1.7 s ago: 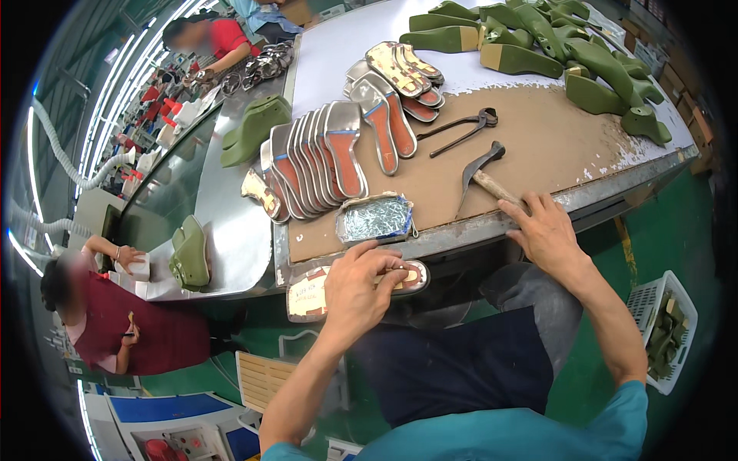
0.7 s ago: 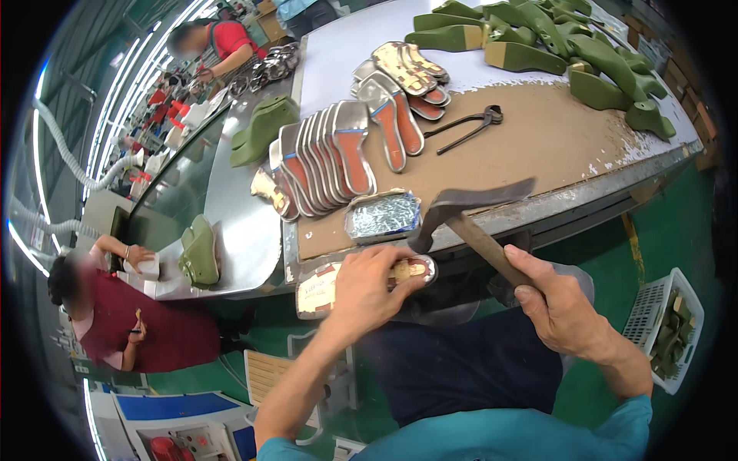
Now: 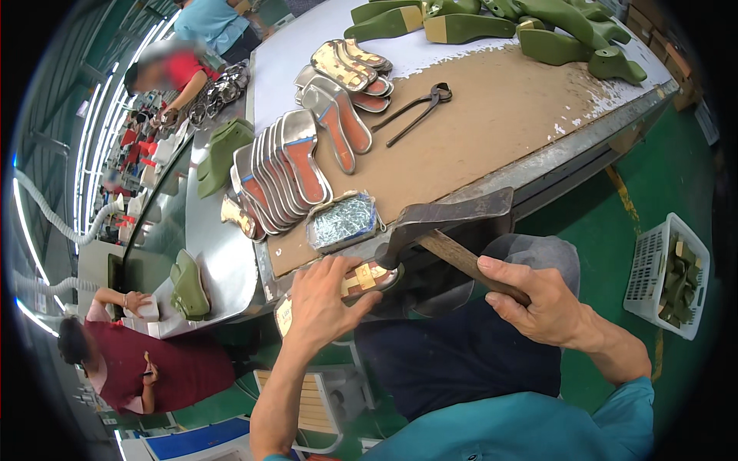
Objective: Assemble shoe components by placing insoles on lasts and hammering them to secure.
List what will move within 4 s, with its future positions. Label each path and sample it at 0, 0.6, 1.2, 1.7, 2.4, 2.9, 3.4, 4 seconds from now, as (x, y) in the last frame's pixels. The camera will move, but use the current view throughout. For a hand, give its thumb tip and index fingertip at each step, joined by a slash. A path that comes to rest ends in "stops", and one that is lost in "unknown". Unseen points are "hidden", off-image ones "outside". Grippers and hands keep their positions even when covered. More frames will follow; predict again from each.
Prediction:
wooden-handled cobbler's hammer: (454, 251) (413, 260) (411, 226) (473, 211) (417, 274) (502, 141) (514, 146) (514, 146)
green shoe last with attached insole: (340, 292) (334, 290) (332, 295) (335, 293) (335, 298) (337, 279) (207, 275) (204, 271)
left hand: (375, 297)/(356, 264) (382, 292)/(359, 265) (381, 291)/(355, 267) (385, 292)/(355, 258) (386, 294)/(344, 246) (357, 291)/(325, 255) (220, 286)/(207, 293) (338, 139)/(312, 128)
right hand: (492, 301)/(481, 261) (477, 295)/(453, 256) (472, 289)/(456, 242) (481, 294)/(483, 247) (459, 309)/(450, 271) (539, 186)/(529, 155) (442, 221)/(430, 188) (427, 239)/(421, 214)

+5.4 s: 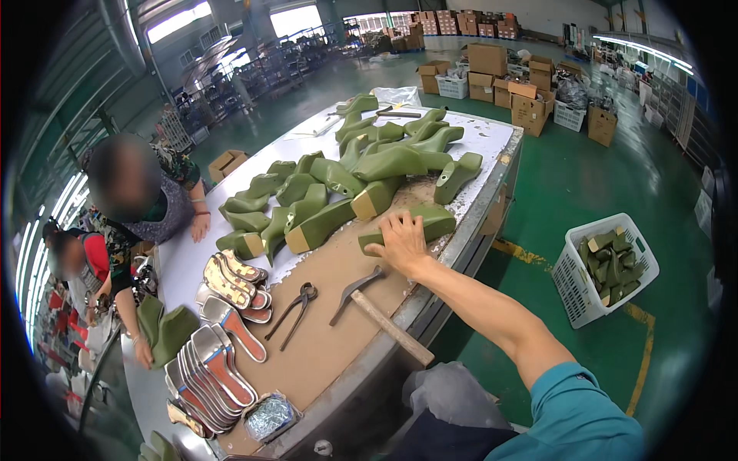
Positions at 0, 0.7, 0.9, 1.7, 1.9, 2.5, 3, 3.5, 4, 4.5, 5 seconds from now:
green shoe last: (409, 228) (407, 237) (401, 238) (392, 255) (295, 458) outside outside outside outside outside outside
silver-edged orange and cream insole: hidden hidden outside (320, 453) (240, 448) outside outside stops
left hand: outside outside outside (336, 451)/(329, 429) outside/(296, 433) outside/(191, 449) outside (275, 407)/(273, 405) (258, 411)/(257, 409) (289, 450)/(286, 446) (296, 448)/(295, 441)
right hand: (368, 249)/(383, 225) (449, 203)/(459, 203) (431, 246)/(419, 214) (434, 289)/(422, 245) (375, 458)/(343, 423) (342, 443)/(310, 421) (338, 450)/(308, 448) (340, 453)/(309, 450) (334, 453)/(306, 451) (338, 455)/(308, 451) (360, 358)/(347, 331)

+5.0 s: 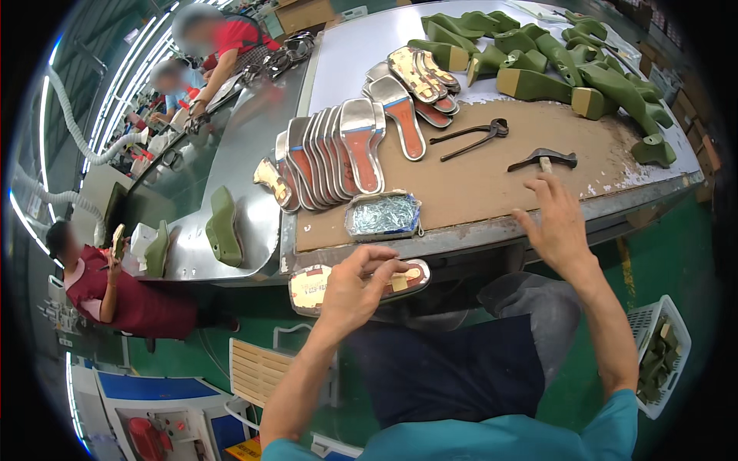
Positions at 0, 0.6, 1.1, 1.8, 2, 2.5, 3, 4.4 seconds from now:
wooden-handled cobbler's hammer: (550, 184) (569, 183) (514, 236) (494, 257) (463, 261) (497, 252) (556, 218) (507, 253)
left hand: (391, 266)/(394, 258) (403, 269)/(398, 264) (399, 271)/(395, 265) (407, 272)/(404, 269) (410, 271)/(406, 268) (385, 303)/(382, 262) (393, 303)/(384, 265) (408, 302)/(412, 265)
right hand: (519, 218)/(530, 185) (567, 215)/(567, 181) (533, 287)/(534, 248) (517, 309)/(511, 272) (503, 311)/(494, 274) (522, 308)/(522, 264) (536, 305)/(553, 262) (508, 302)/(515, 263)

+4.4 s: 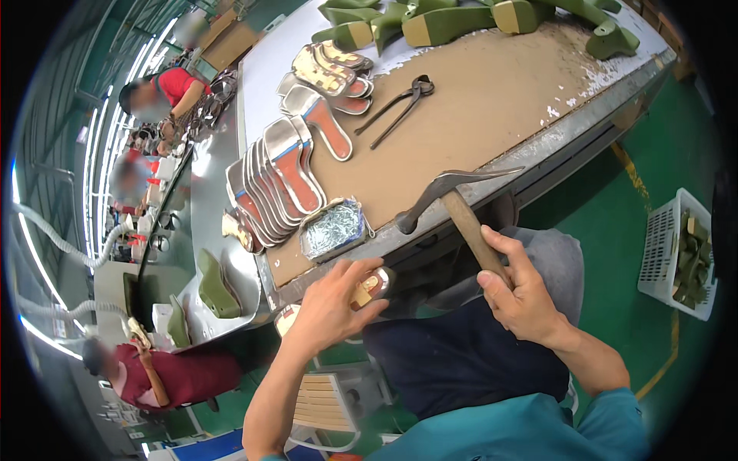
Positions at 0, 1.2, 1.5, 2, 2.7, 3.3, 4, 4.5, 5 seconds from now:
wooden-handled cobbler's hammer: (467, 225) (497, 226) (469, 238) (442, 248) (391, 278) (433, 150) stops
green shoe last: (337, 302) (330, 305) (328, 306) (321, 310) (322, 314) (186, 288) (225, 268) (203, 276) (203, 276)
silver-edged orange and cream insole: (239, 232) (239, 232) (239, 232) (239, 232) (239, 232) (239, 232) (239, 232) (239, 232) (213, 232)
left hand: (382, 306)/(374, 269) (363, 318)/(345, 281) (364, 317)/(346, 281) (364, 318)/(338, 275) (367, 315)/(328, 263) (195, 300)/(183, 307) (240, 277)/(223, 288) (212, 276)/(191, 283) (225, 242)/(216, 241)
right hand: (482, 280)/(481, 233) (510, 265)/(509, 226) (487, 284)/(485, 242) (466, 314)/(466, 261) (433, 314)/(413, 276) (472, 188)/(455, 162) (472, 190)/(454, 167) (469, 193)/(454, 171) (461, 200)/(450, 179)

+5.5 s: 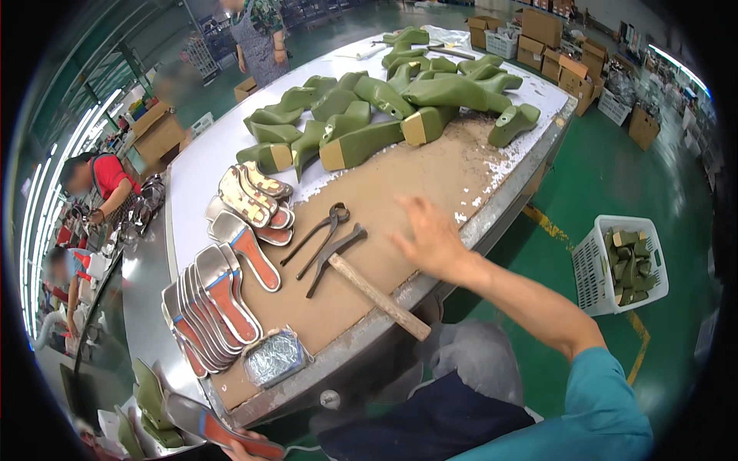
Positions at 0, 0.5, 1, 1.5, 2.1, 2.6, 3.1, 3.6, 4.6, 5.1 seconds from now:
green shoe last: (455, 92) (450, 92) (463, 111) (435, 191) (359, 390) outside outside outside (389, 454) outside
left hand: (224, 441)/(221, 429) (283, 451)/(270, 447) (297, 459)/(284, 452) (308, 444)/(297, 428) (331, 419)/(370, 398) outside/(396, 449) outside/(412, 459) outside/(412, 459) outside outside/(417, 450)
right hand: (395, 236)/(401, 197) (439, 106)/(456, 74) (469, 131)/(477, 128) (472, 205)/(475, 191) (347, 378)/(339, 354) outside outside (537, 459)/(535, 435) unknown

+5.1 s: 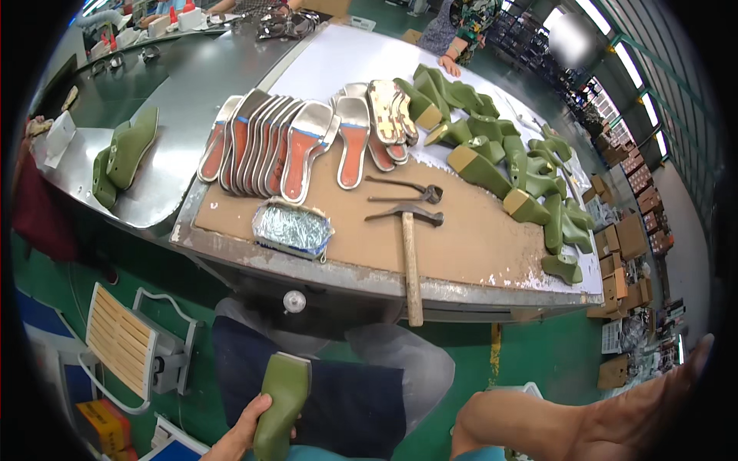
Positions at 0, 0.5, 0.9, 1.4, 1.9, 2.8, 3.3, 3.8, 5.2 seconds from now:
green shoe last: (280, 403) (295, 398) (291, 404) (288, 409) (283, 405) (295, 399) (289, 402) (275, 399) (264, 292)
left hand: (268, 395)/(295, 401) (278, 388)/(305, 392) (286, 402)/(304, 395) (274, 401)/(294, 396) (269, 393)/(299, 399) (285, 390)/(304, 388) (276, 392)/(299, 392) (257, 397)/(282, 383) (229, 276)/(226, 216)

